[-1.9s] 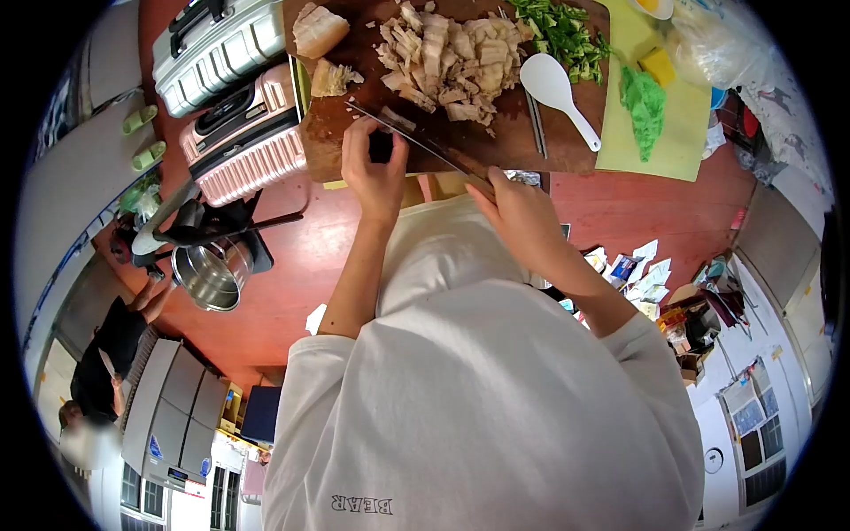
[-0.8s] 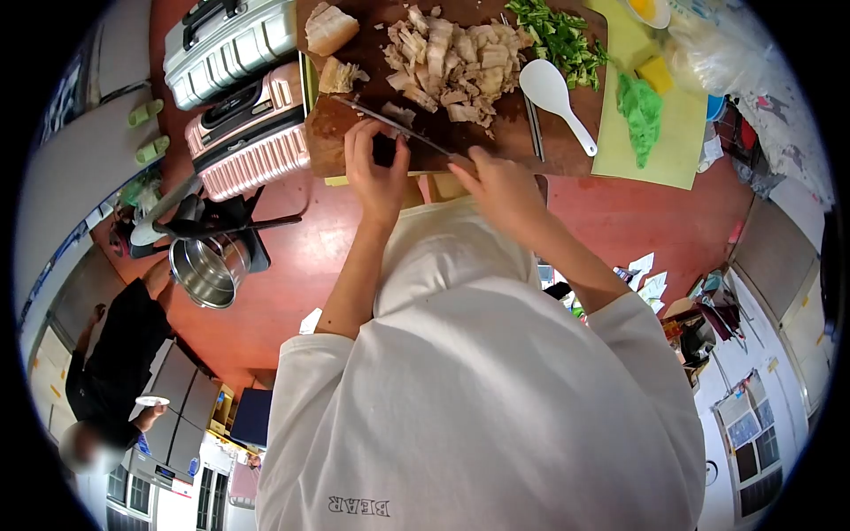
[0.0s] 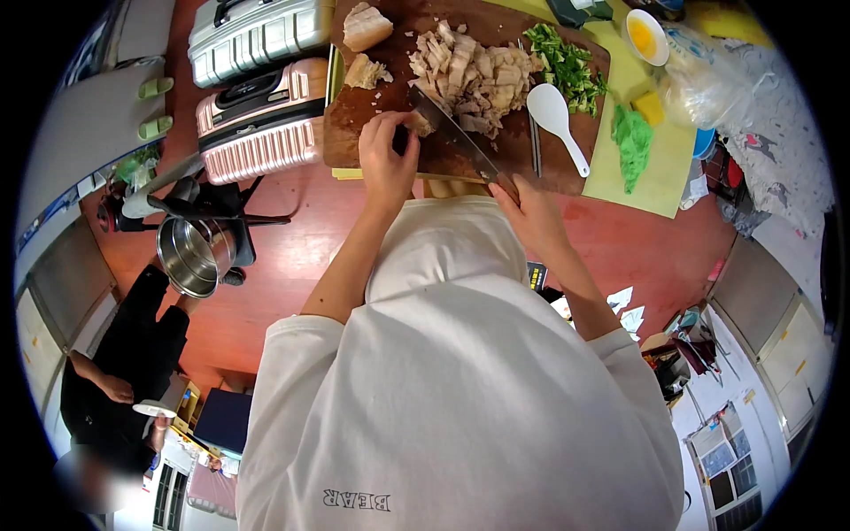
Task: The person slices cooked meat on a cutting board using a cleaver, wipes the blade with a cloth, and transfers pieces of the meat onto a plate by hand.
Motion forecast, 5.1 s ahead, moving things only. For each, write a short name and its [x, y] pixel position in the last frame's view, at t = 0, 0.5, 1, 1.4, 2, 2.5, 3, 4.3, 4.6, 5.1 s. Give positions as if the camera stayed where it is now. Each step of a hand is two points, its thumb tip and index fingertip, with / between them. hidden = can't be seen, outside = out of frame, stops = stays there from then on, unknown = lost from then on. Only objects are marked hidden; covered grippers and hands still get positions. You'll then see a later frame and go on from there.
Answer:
steel cleaver: [457, 134] [446, 133] [447, 120] [454, 154] [467, 154] [475, 162] [455, 152] [438, 142] [419, 156] [404, 140]
ragged chunk of cooked pork: [365, 72] [365, 72] [365, 72] [365, 72] [365, 72] hidden hidden [390, 135] [386, 138] [384, 141]
left hand: [412, 132]/[407, 117] [410, 135]/[403, 122] [412, 138]/[408, 124] [386, 164]/[381, 147] [368, 183]/[367, 171] [368, 158]/[371, 151] outside [396, 151]/[374, 130] [395, 150]/[383, 131] [396, 148]/[385, 130]
right hand: [494, 189]/[509, 195] [483, 191]/[500, 195] [476, 177]/[492, 181] [487, 198]/[499, 193] [501, 208]/[513, 211] [507, 221]/[517, 224] [484, 200]/[492, 197] [471, 204]/[483, 203] [459, 209]/[480, 211] [446, 196]/[464, 197]

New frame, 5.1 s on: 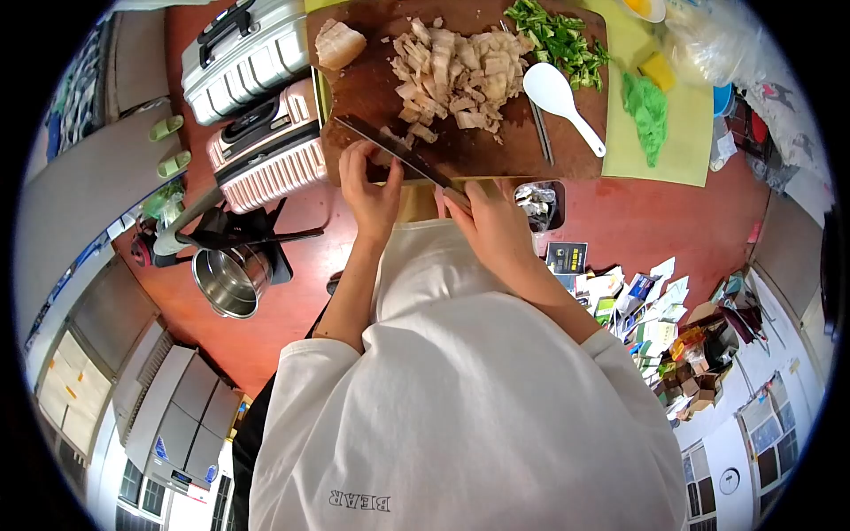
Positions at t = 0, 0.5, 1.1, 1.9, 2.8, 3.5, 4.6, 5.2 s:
steel cleaver: [398, 153] [396, 155] [397, 156] [384, 146] [435, 129] [413, 149] [425, 155] [448, 79]
ragged chunk of cooked pork: [382, 155] [379, 156] [377, 154] [371, 154] [384, 136] [384, 140] stops
right hand: [451, 203]/[471, 201] [448, 201]/[470, 202] [446, 208]/[467, 208] [428, 195]/[450, 191] [469, 185]/[491, 193] [460, 202]/[480, 201] [461, 199]/[482, 200] [484, 138]/[506, 146]

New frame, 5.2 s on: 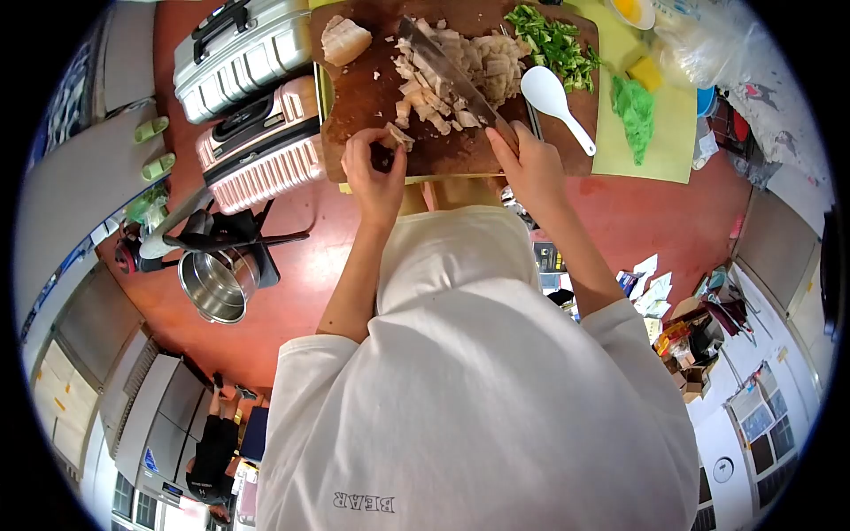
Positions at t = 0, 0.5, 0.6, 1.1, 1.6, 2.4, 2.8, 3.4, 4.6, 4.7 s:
steel cleaver: [454, 78] [459, 119] [458, 123] [465, 123] [480, 135] [413, 125] [422, 83] [481, 95] [538, 82] [535, 77]
left hand: [400, 149]/[385, 134] [390, 133]/[386, 128] [391, 123]/[390, 113] [365, 128]/[373, 111] [336, 102]/[348, 88] [397, 149]/[381, 139] [398, 153]/[383, 141] [397, 152]/[383, 140] [449, 140]/[475, 95] [459, 146]/[493, 102]
right hand: [488, 135]/[507, 144] [499, 177]/[521, 185] [500, 179]/[523, 186] [515, 186]/[537, 184] [523, 194]/[544, 195] [457, 176]/[480, 183] [467, 128]/[483, 150] [527, 154]/[548, 155] [559, 139]/[541, 163] [555, 133]/[541, 160]

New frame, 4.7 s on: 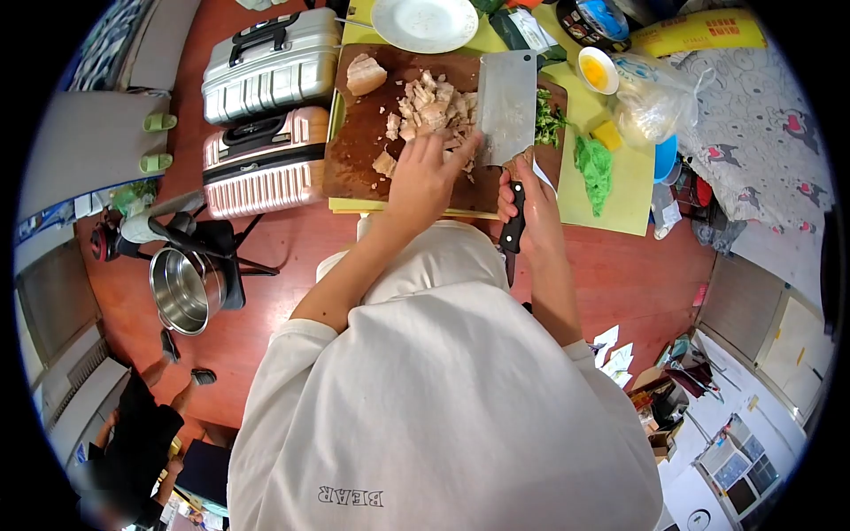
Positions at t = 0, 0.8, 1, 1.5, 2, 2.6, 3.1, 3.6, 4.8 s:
steel cleaver: [507, 114] [506, 123] [512, 129] [492, 143] [506, 153] [487, 151] [502, 147] [520, 166] [401, 174]
left hand: [442, 167]/[474, 132] [446, 116]/[477, 74] [442, 118]/[471, 80] [427, 121]/[460, 90] [461, 142]/[492, 127] [442, 120]/[452, 91] [403, 131]/[427, 106] [408, 121]/[423, 101] [390, 172]/[380, 157]
right hand: [519, 158]/[507, 180] [521, 174]/[510, 199] [528, 185]/[516, 210] [515, 198]/[534, 193] [522, 201]/[544, 204] [524, 217]/[529, 221] [528, 199]/[544, 200] [545, 221]/[554, 222] [442, 214]/[455, 205]

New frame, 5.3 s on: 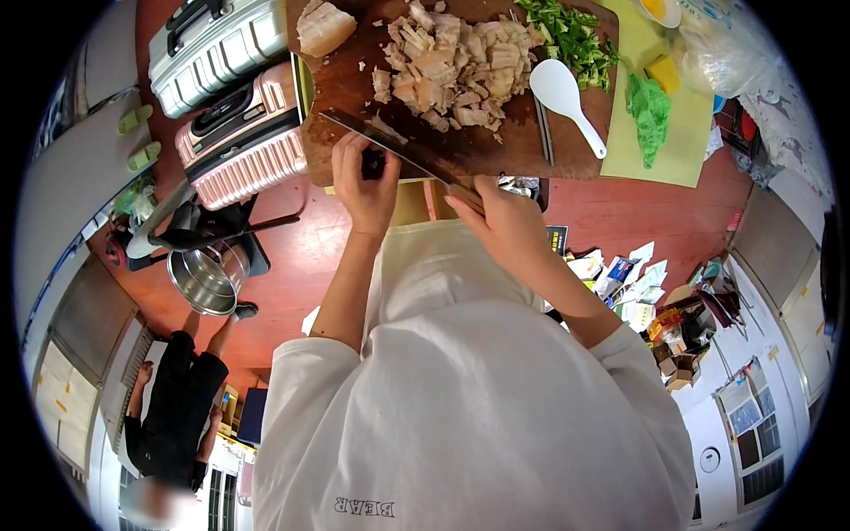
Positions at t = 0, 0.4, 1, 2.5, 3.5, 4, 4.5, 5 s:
steel cleaver: [393, 150] [397, 152] [401, 149] [394, 152] [408, 160] [378, 144] [409, 120] [418, 141]
ragged chunk of cooked pork: [376, 149] [374, 148] [373, 147] [369, 153] [368, 151] [371, 157] [363, 152] [356, 151]
left hand: [388, 152]/[373, 138] [387, 150]/[372, 138] [387, 149]/[372, 138] [384, 154]/[368, 144] [379, 151]/[366, 142] [385, 156]/[372, 146] [367, 154]/[357, 147] [367, 156]/[350, 148]
right hand: [452, 200]/[479, 196] [454, 202]/[480, 196] [456, 201]/[479, 191] [461, 208]/[479, 194] [464, 203]/[487, 190] [439, 195]/[465, 182] [458, 182]/[480, 186] [471, 193]/[494, 190]

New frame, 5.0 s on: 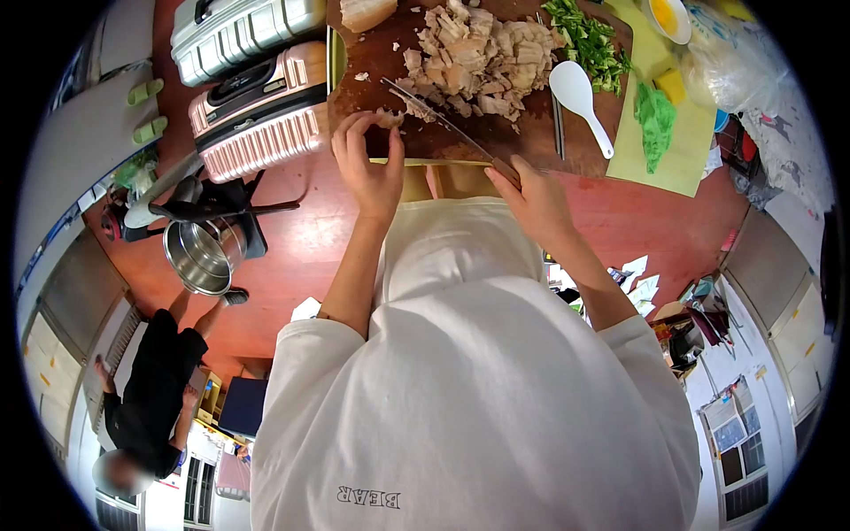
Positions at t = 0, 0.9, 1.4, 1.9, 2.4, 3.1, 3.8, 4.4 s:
steel cleaver: [444, 121] [426, 113] [436, 118] [461, 100] [457, 118] [444, 120] [415, 127] [459, 99]
left hand: [393, 130]/[380, 118] [425, 125]/[424, 115] [428, 125]/[427, 116] [393, 128]/[393, 110] [391, 127]/[379, 115] [395, 120]/[382, 108] [397, 123]/[387, 115] [392, 102]/[380, 84]
right hand: [490, 174]/[511, 175] [483, 156]/[510, 158] [491, 163]/[515, 162] [506, 164]/[524, 163] [500, 169]/[522, 173] [491, 177]/[516, 184] [460, 182]/[485, 189] [492, 173]/[507, 180]

